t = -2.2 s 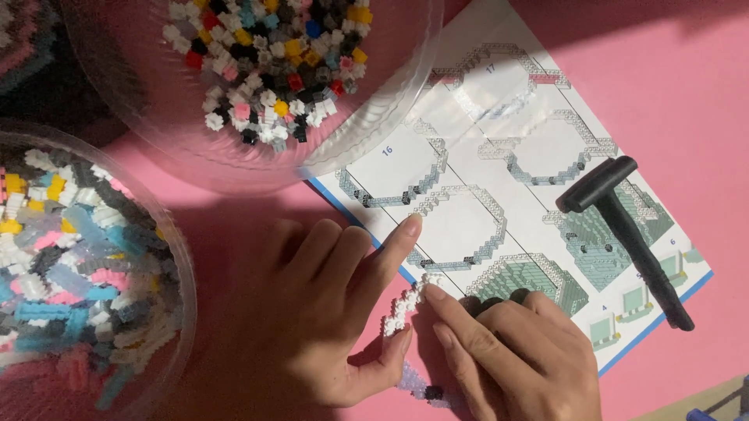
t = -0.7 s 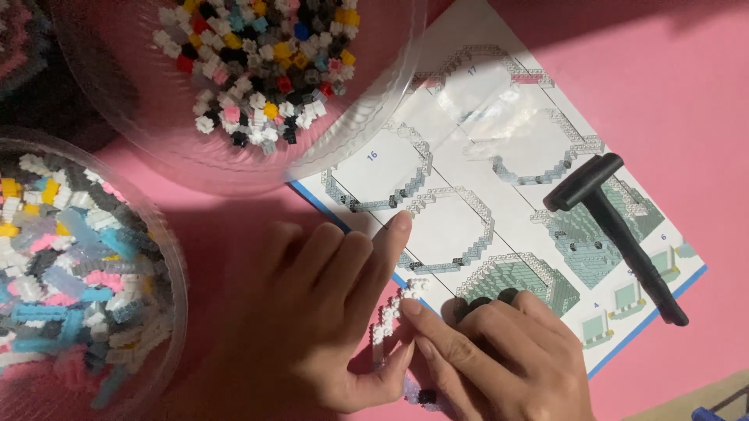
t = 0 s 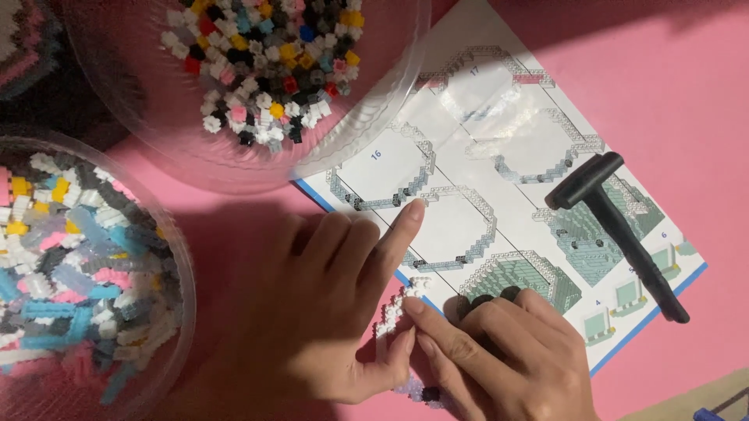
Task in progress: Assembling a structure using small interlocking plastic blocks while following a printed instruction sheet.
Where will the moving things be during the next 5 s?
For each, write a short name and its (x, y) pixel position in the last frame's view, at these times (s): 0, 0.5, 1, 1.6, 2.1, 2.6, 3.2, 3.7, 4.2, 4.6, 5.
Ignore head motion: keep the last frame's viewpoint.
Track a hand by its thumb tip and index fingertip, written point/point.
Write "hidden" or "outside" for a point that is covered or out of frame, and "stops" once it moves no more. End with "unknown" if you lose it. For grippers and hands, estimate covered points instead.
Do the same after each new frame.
small white brick: hidden hidden hidden hidden hidden hidden hidden (482, 240) (459, 244) (445, 241) (429, 248)
left hand: (406, 322)/(417, 202) (411, 311)/(414, 208) (417, 316)/(410, 219) (415, 322)/(412, 223) (396, 325)/(376, 283) (392, 316)/(379, 292) (400, 301)/(410, 220) (396, 272)/(420, 197) (403, 265)/(418, 197) stops
right hand: (426, 334)/(412, 301) (505, 353)/(504, 318) (616, 263)/(619, 245) (637, 256)/(631, 240) (253, 325)/(273, 289) (115, 216)/(139, 221) (370, 371)/(331, 356) (482, 268)/(480, 235) (468, 267)/(467, 233) (461, 258)/(450, 230) (447, 264)/(433, 241)

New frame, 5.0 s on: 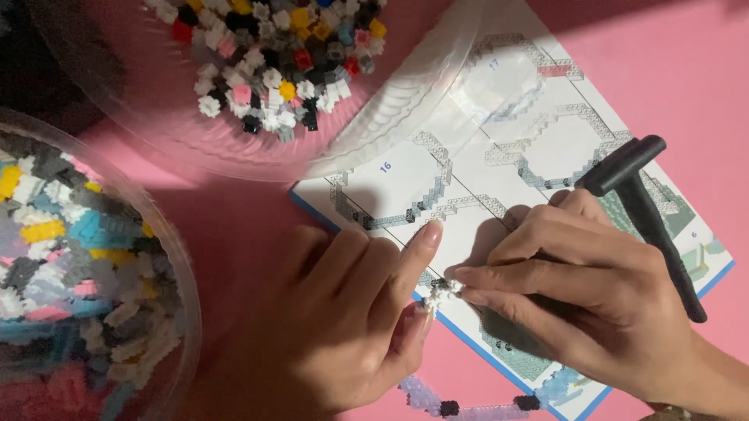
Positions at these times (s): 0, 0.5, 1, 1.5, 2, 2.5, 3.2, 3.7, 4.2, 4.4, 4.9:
small black toy hammer: (650, 218) (650, 218) (650, 218) (650, 218) (650, 218) (650, 218) (650, 218) (647, 224) (518, 312) (519, 312) (715, 187)
small white brick: (454, 285) (450, 286) (448, 286) (444, 291) (452, 293) (461, 296) (456, 295) (447, 301) hidden hidden hidden
left hand: (428, 301)/(431, 228) (426, 300)/(432, 226) (420, 298)/(429, 227) (418, 300)/(429, 228) (460, 296)/(416, 315) (436, 324)/(439, 291) (427, 334)/(437, 299) (464, 343)/(423, 301) (452, 329)/(380, 359) (450, 325)/(381, 358) (435, 310)/(454, 292)
right hand: (475, 298)/(457, 275) (472, 296)/(458, 275) (470, 295)/(456, 273) (469, 301)/(461, 288) (472, 309)/(464, 291) (476, 312)/(464, 280) (465, 310)/(478, 296) (658, 265)/(685, 242) (601, 339)/(567, 319) (596, 338)/(568, 322) (739, 230)/(744, 226)

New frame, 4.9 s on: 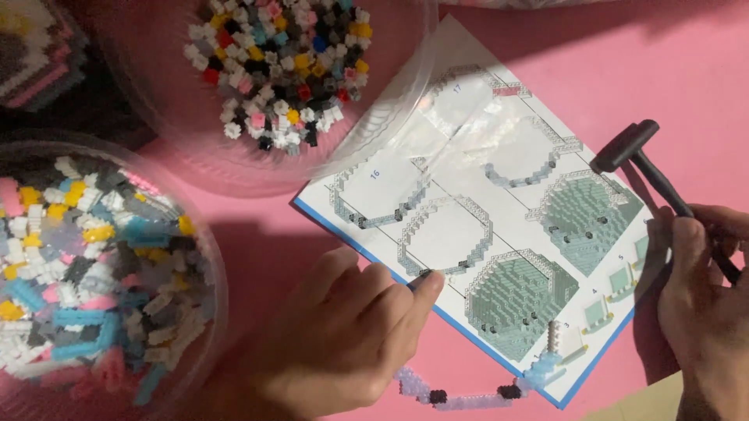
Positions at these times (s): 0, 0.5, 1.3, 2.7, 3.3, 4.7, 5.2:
small black toy hammer: (657, 181) (624, 176) stops
left hand: (423, 293)/(437, 274) (437, 296)/(423, 295) (411, 313)/(402, 323) (410, 307)/(393, 323) (402, 319)/(390, 330) (421, 323)/(417, 271) (429, 310)/(423, 259)
right hand: (686, 218)/(690, 214) (671, 223)/(682, 198) (59, 390)/(142, 362) outside outside (509, 273)/(489, 257) (503, 272)/(495, 243)

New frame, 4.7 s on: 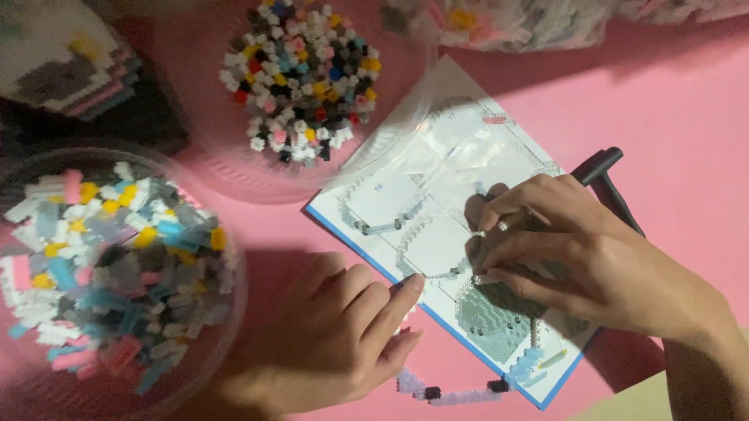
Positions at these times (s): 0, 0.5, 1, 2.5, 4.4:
small white brick: (480, 280) (480, 268) (484, 255) (447, 265) (452, 275)
long white brick: (502, 226) hidden hidden hidden (513, 247)
left hand: (421, 325)/(418, 279) (428, 314)/(423, 269) (427, 305)/(437, 270) (425, 301)/(431, 268) (431, 310)/(431, 274)
right hand: (498, 283)/(481, 269) (493, 283)/(486, 256) (492, 283)/(490, 259) (462, 276)/(456, 264) unknown

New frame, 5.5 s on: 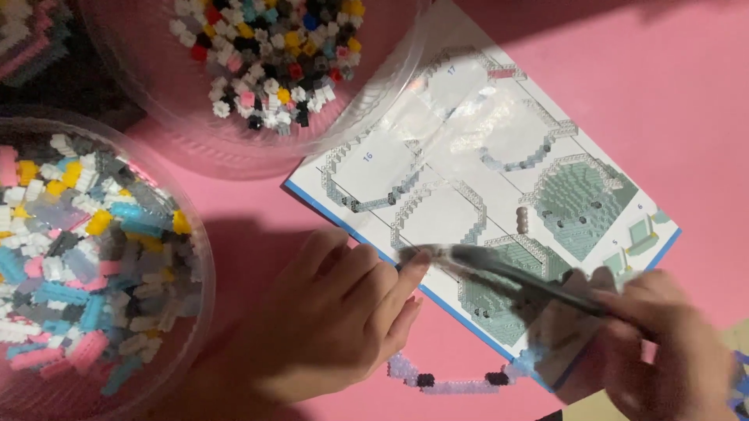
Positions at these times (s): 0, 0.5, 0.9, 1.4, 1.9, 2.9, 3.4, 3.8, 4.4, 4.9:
small black toy hammer: (521, 277) (654, 174) (649, 175) (641, 178) stops
long white brick: (522, 219) (522, 219) (522, 219) (533, 226) (534, 275) (472, 260) (465, 266) (470, 254) (464, 261) (463, 259)
right hand: (619, 317)/(599, 304) (712, 249)/(695, 271) unknown

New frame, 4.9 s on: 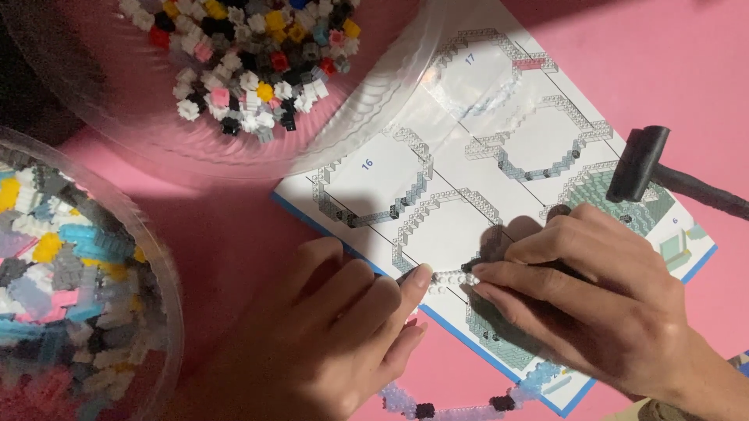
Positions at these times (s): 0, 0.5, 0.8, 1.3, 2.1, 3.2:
small black toy hammer: (681, 184) (681, 184) (681, 184) (681, 184) outside (537, 306)
long white brick: (470, 278) (469, 279) (467, 279) (466, 281) (493, 287) hidden
left hand: (434, 319)/(423, 273) (436, 319)/(423, 274) (435, 320)/(423, 277) (436, 319)/(424, 279) (430, 320)/(440, 286) (432, 327)/(429, 273)
right hand: (478, 288)/(480, 267) (485, 287)/(485, 271) (487, 287)/(484, 271) (485, 292)/(480, 272) (724, 277)/(715, 261) (620, 343)/(592, 298)

